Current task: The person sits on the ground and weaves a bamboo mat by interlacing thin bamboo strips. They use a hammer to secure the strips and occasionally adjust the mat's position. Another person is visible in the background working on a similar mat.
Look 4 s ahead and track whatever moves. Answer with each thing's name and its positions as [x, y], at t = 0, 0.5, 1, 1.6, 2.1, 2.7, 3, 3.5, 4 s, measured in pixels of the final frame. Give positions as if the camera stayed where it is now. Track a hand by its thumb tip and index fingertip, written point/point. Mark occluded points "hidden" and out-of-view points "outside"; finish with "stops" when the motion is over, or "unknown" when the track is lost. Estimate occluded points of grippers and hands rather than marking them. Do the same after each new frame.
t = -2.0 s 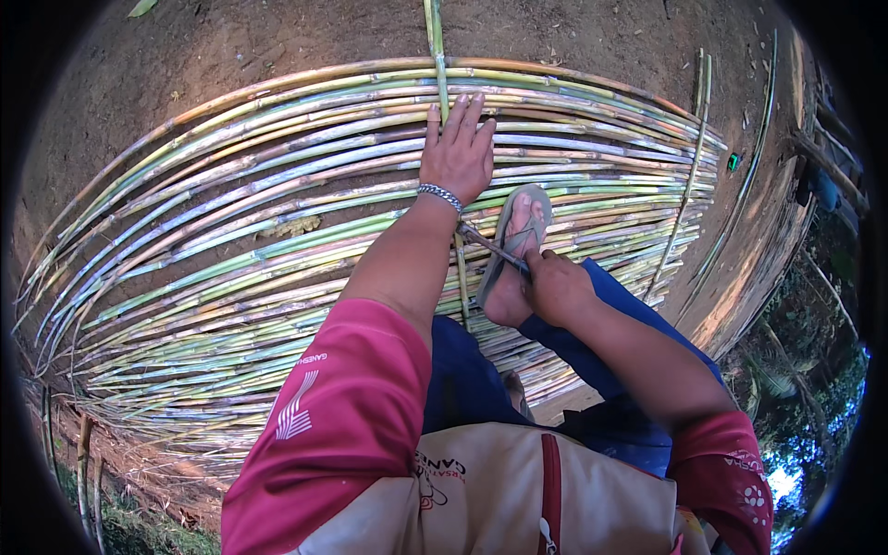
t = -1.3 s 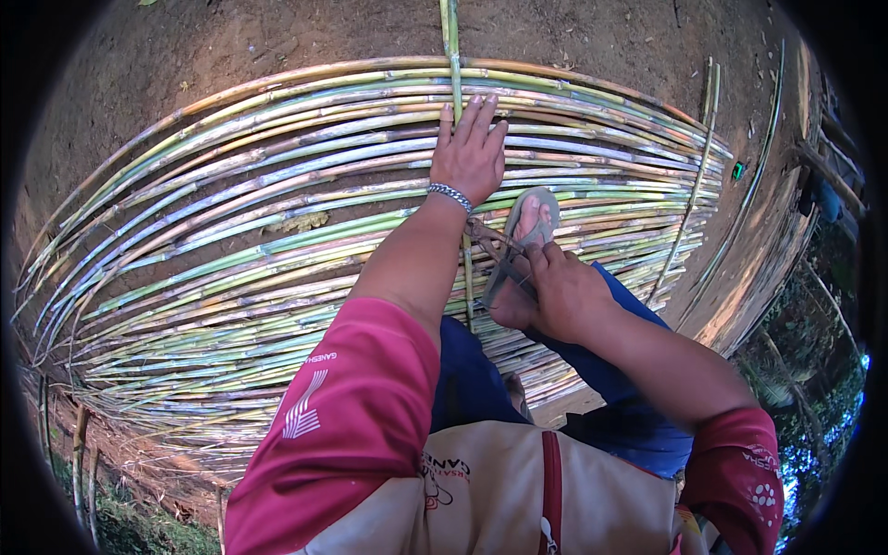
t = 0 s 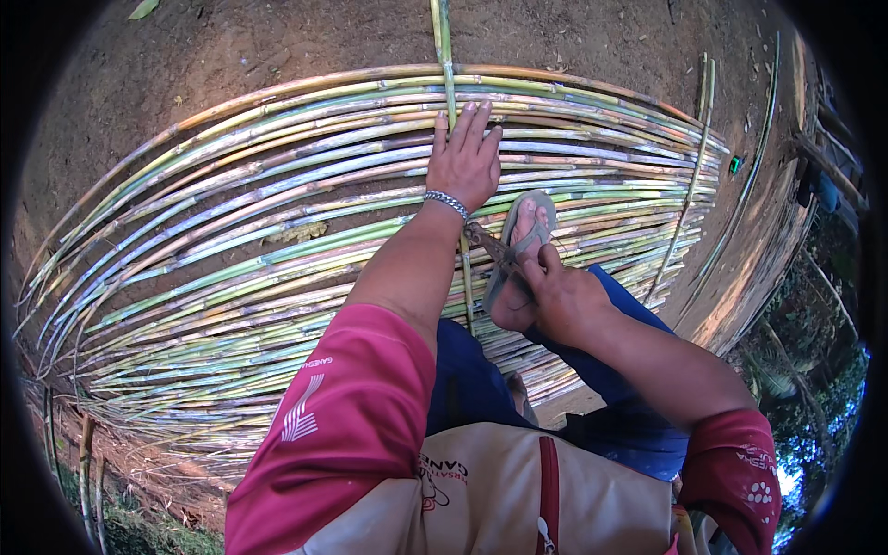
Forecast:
metal pincers with dark handles: [499, 254] [503, 240] [492, 266] [497, 255] [495, 247] [484, 268] [483, 270] [483, 266] [493, 277]
right hand: [539, 309]/[534, 262] [549, 266]/[535, 222] [510, 309]/[521, 286] [520, 302]/[528, 283] [522, 286]/[524, 267] [496, 309]/[501, 281] [491, 310]/[496, 281] [493, 308]/[498, 277] [502, 287]/[481, 290]

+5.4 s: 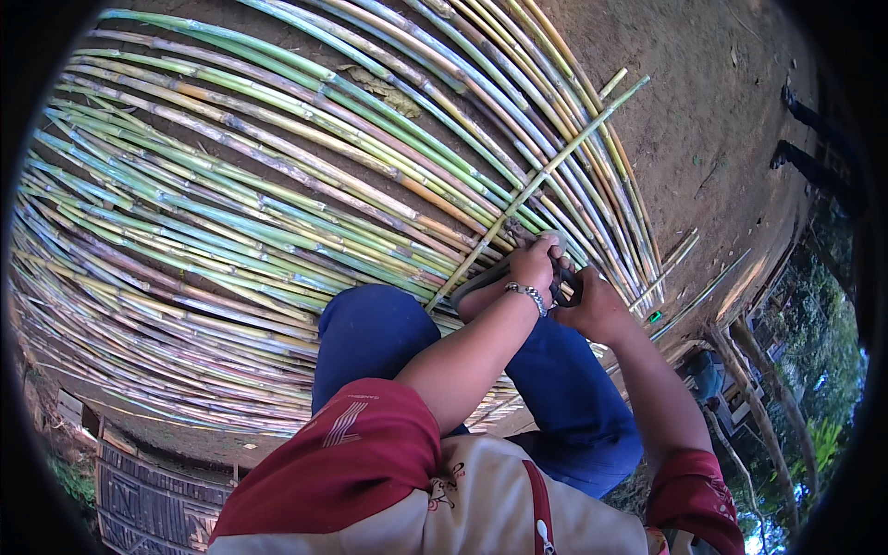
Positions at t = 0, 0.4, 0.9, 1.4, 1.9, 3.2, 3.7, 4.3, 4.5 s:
metal pincers with dark handles: [552, 266] [576, 274] [526, 304] [459, 304] [442, 270] [428, 283] [403, 270] [402, 242] [457, 259]
piece of thin tie wire: hidden hidden hidden hidden hidden [476, 186] [465, 180] [444, 183] [393, 182]
left hand: [552, 234]/[559, 240] [542, 237]/[544, 246] [502, 276]/[512, 284] [443, 246]/[454, 261] [432, 223]/[436, 226] [429, 295]/[440, 275] [414, 261]/[410, 262] [396, 204]/[407, 209] [447, 233]/[448, 206]
right hand: [563, 311]/[574, 292] [583, 283]/[586, 280] [532, 350]/[526, 350] [462, 359]/[448, 315] [442, 333]/[456, 277] [529, 175]/[528, 178] [534, 200]/[527, 182] [416, 308]/[445, 255] [431, 309]/[440, 286]

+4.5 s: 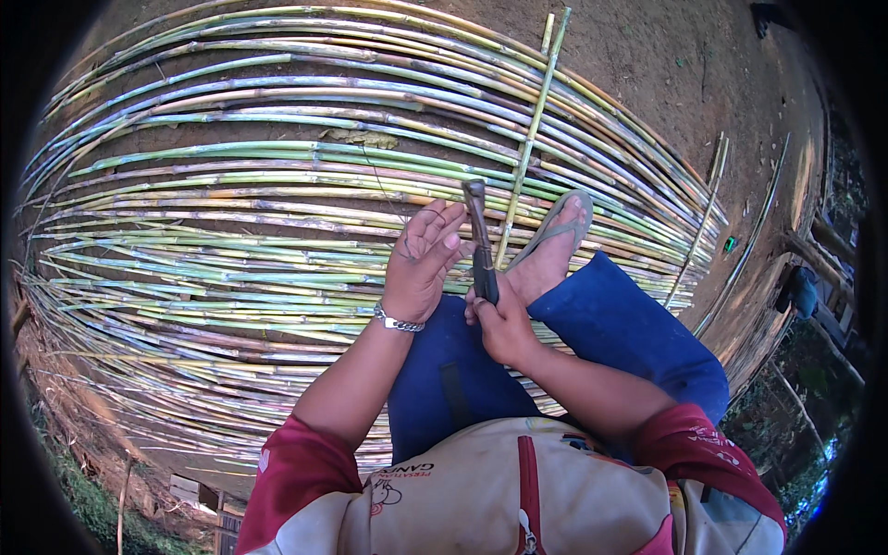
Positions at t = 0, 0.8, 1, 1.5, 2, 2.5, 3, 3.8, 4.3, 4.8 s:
metal pincers with dark handles: [481, 247] [524, 244] [548, 238] [529, 242] [527, 249] [545, 247] [534, 241] [612, 228] [651, 239] [668, 243]
piece of thin tie wire: [388, 201] [447, 114] [448, 113] [447, 116] hidden hidden hidden hidden [515, 214] [605, 143]
left hand: [445, 223]/[446, 203] [531, 159]/[519, 147] [530, 158]/[518, 146] [533, 161]/[517, 150] [532, 159]/[515, 150] [532, 159]/[516, 150] [535, 161]/[516, 152] [529, 149]/[516, 144] [464, 139]/[502, 144] [667, 140]/[682, 146]
right hand: [473, 299]/[477, 276] [512, 275]/[513, 278] [521, 270]/[521, 268] [514, 274]/[512, 276] [514, 273]/[509, 274] [524, 268]/[521, 271] [520, 271]/[519, 273] [611, 256]/[611, 270] [645, 270]/[662, 253] [656, 192]/[624, 151]

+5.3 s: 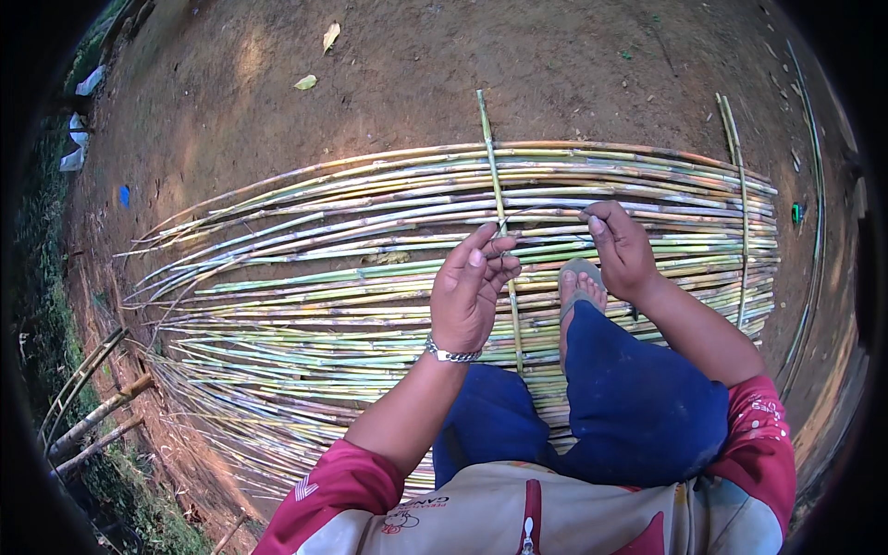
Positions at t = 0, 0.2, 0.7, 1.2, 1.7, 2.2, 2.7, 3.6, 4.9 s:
piece of thin tie wire: [544, 218] [534, 253] [518, 302] [518, 329] [562, 231] [536, 222] [536, 243] [526, 246] [521, 218]
left hand: [469, 251]/[492, 227] [479, 290]/[484, 267] [517, 331]/[516, 309] [509, 340]/[508, 327] [486, 267]/[465, 226] [492, 289]/[467, 243] [493, 273]/[472, 224] [490, 249]/[474, 202] [491, 266]/[470, 210]
right hand: [594, 221]/[585, 216] [581, 257]/[575, 244] [535, 304]/[523, 296] [545, 331]/[530, 333] [572, 239]/[565, 228] [535, 206]/[535, 195] [534, 212]/[537, 206] [534, 209]/[535, 198] [531, 210]/[517, 182]

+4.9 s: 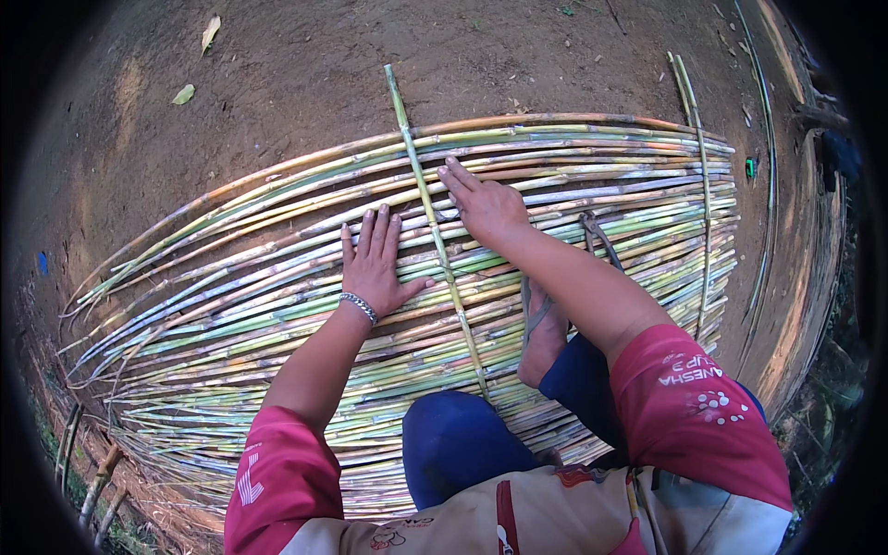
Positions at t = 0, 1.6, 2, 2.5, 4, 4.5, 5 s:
piece of thin tie wire: [455, 215] [453, 189] [462, 195] [453, 157] [444, 126] [449, 124] [556, 84]
long orange bamboo cane: [369, 143] [368, 140] [375, 158] [379, 161] [374, 167] stops
left hand: [428, 280]/[392, 216] [371, 171]/[341, 128] [377, 185]/[352, 147] [390, 201]/[351, 154] [400, 227]/[362, 181] [400, 230]/[357, 175] [394, 223]/[351, 172]
right hand: [467, 204]/[445, 173] [454, 178]/[441, 151] [458, 176]/[446, 152] [434, 138]/[429, 123] [384, 142]/[370, 135] [379, 142]/[369, 135] [542, 82]/[554, 72]

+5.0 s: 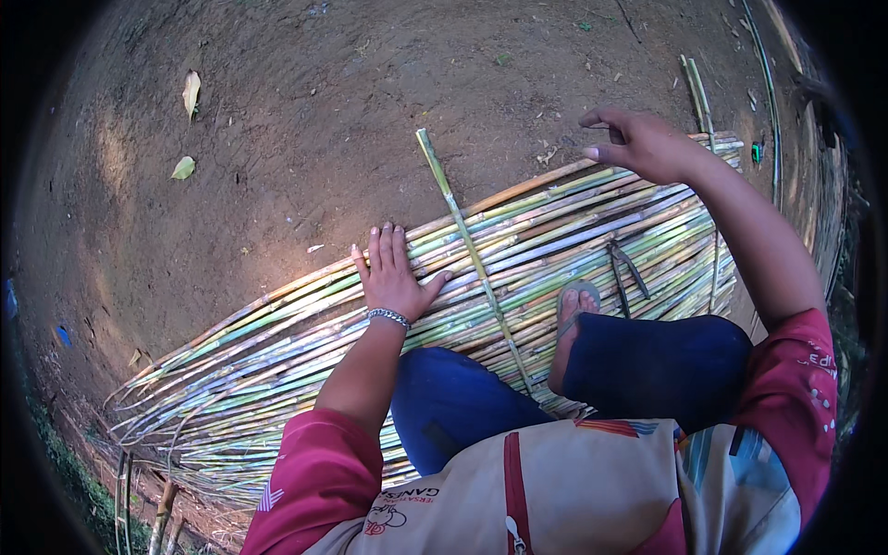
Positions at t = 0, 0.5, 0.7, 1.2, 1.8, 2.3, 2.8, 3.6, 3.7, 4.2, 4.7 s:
piece of thin tie wire: [597, 150] [621, 159] [562, 186] [440, 230] [436, 246] [443, 237] [529, 35] [410, 107] [396, 112] [413, 108] [470, 61]
left hand: [444, 273]/[393, 229] [442, 272]/[392, 226] [445, 270]/[394, 224] [430, 261]/[392, 227] [414, 257]/[407, 250] [412, 259]/[410, 246] [434, 261]/[401, 231] [425, 221]/[419, 226] [426, 218]/[422, 217] [464, 209]/[454, 190] [474, 206]/[463, 192]
right hand: [587, 157]/[591, 128] [624, 153]/[612, 157] [578, 171]/[566, 175] [444, 228]/[443, 225] [454, 244]/[453, 239] [469, 228]/[461, 224] [542, 79]/[533, 87] [435, 151]/[444, 137] [433, 153]/[444, 138] [432, 149]/[446, 132] [495, 80]/[496, 80]

